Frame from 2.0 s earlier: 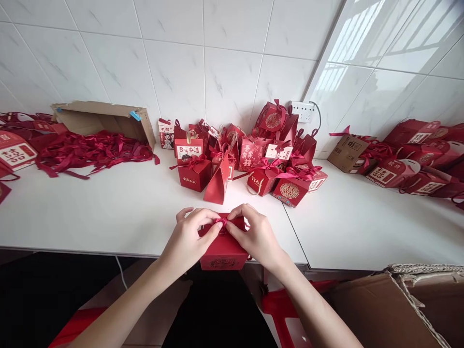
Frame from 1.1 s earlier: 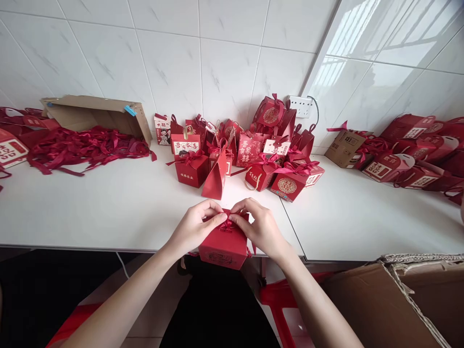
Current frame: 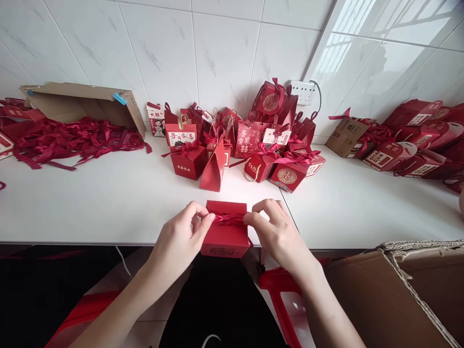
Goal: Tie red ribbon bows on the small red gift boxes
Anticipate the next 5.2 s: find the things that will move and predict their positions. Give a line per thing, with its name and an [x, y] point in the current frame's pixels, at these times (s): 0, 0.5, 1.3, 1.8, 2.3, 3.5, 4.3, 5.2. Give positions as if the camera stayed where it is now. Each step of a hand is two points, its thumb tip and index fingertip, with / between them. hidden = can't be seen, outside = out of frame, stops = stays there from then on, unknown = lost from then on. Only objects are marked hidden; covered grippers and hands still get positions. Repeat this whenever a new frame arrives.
red gift box with cord handle: [225, 232] [229, 233] [227, 233] [226, 235] [218, 231] [219, 222] [221, 227] [220, 228]
red satin ribbon: [228, 219] [228, 219] [228, 221] [229, 222] [223, 221] [218, 212] [221, 214] [221, 214]
left hand: [212, 214]/[205, 222] [217, 224]/[209, 233] [207, 219]/[201, 230] [218, 217]/[222, 220] [218, 221]/[221, 207] [217, 210]/[218, 208] [205, 198]/[206, 201] [213, 201]/[206, 209]
right hand: [256, 216]/[244, 221] [233, 222]/[250, 237] [244, 222]/[251, 226] [250, 213]/[249, 221] [254, 211]/[262, 219] [208, 264]/[217, 275] [240, 193]/[247, 220] [238, 207]/[245, 218]

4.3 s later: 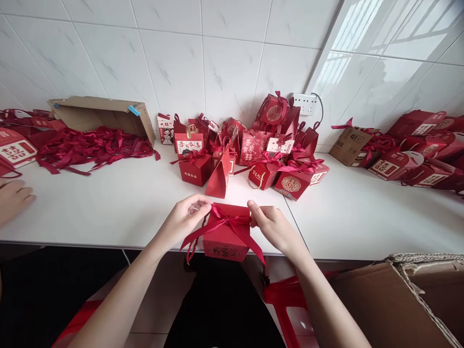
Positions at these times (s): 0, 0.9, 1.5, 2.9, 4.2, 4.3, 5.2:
left hand: [212, 205]/[212, 208] [219, 208]/[213, 215] [217, 216]/[216, 214] [217, 210]/[215, 215] [217, 218]/[218, 216] [216, 221]/[220, 216] [221, 221]/[212, 223]
right hand: [246, 201]/[252, 228] [243, 215]/[250, 226] [242, 215]/[251, 225] [241, 215]/[251, 225] [231, 267]/[220, 267] [228, 266]/[220, 265] [227, 264]/[220, 265]

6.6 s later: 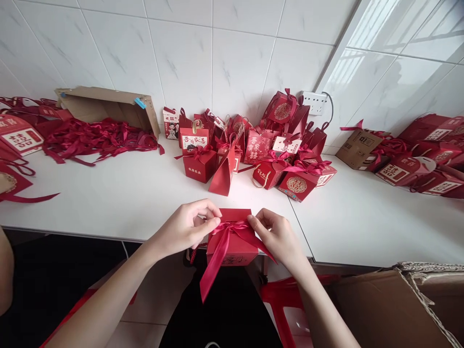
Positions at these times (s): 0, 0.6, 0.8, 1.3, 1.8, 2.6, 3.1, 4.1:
red satin ribbon: [229, 227] [226, 224] [226, 225] [227, 224] [216, 225] [222, 227] [227, 225] [227, 225]
left hand: [220, 219]/[217, 221] [205, 209]/[202, 201] [210, 212]/[198, 229] [210, 213]/[197, 227] [212, 224]/[203, 236] [188, 230]/[194, 237] [224, 222]/[221, 220] [212, 215]/[202, 231]
right hand: [248, 216]/[257, 231] [250, 214]/[256, 230] [246, 217]/[255, 233] [247, 217]/[254, 232] [215, 247]/[213, 227] [229, 239]/[223, 241] [218, 263]/[208, 263] [246, 217]/[255, 235]

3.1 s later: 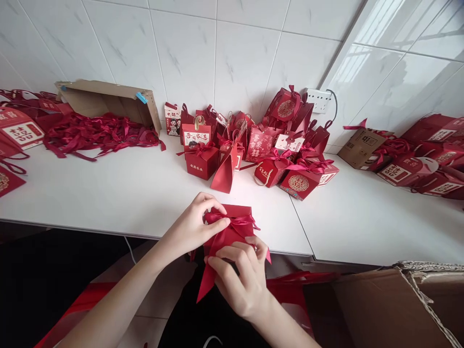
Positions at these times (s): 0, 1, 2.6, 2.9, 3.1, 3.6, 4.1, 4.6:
left hand: [226, 219]/[223, 217] [214, 211]/[204, 228] [209, 271]/[213, 310] [172, 241]/[174, 247] [203, 221]/[207, 221] [215, 216]/[215, 221] stops
right hand: [221, 259]/[211, 258] [249, 215]/[257, 232] [241, 248]/[242, 236] [250, 249]/[254, 220] [239, 258]/[248, 202] [239, 253]/[244, 207] stops

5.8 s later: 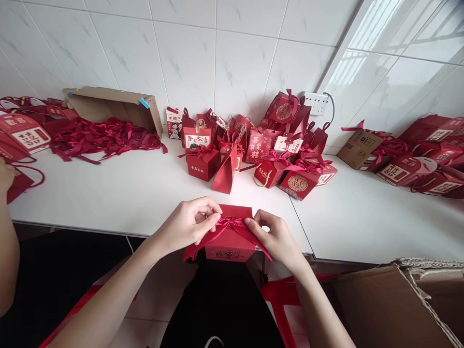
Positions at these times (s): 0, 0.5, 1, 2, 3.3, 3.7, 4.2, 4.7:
red gift box with cord handle: [230, 234] [230, 234] [230, 233] [229, 231] [232, 229] [238, 232] [332, 282] hidden
red satin ribbon: [231, 223] [230, 222] [230, 222] [218, 224] [231, 217] [237, 230] [338, 280] hidden
left hand: [220, 215]/[219, 218] [221, 214]/[221, 211] [216, 215]/[204, 228] [217, 215]/[204, 229] [218, 211]/[211, 217] [222, 238]/[224, 244] [258, 212]/[256, 216] outside
right hand: [246, 218]/[257, 233] [245, 218]/[257, 232] [246, 218]/[258, 232] [224, 240]/[221, 228] [244, 275]/[253, 237] [242, 255]/[258, 209] [330, 321]/[384, 277] unknown

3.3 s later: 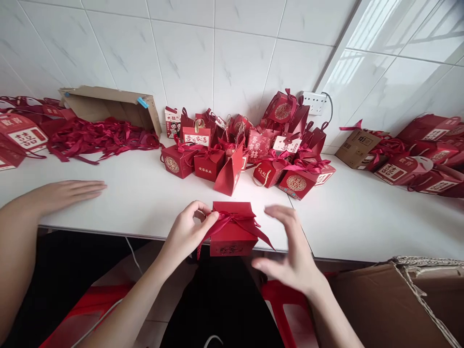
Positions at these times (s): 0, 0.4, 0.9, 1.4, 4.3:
red gift box with cord handle: [232, 230] [238, 233] [327, 281] hidden hidden
red satin ribbon: [231, 218] [237, 231] [331, 278] hidden hidden
left hand: [218, 212]/[211, 218] [221, 239]/[224, 246] [257, 214]/[256, 217] outside outside
right hand: [244, 277]/[252, 239] [241, 256]/[257, 210] [330, 323]/[384, 278] unknown

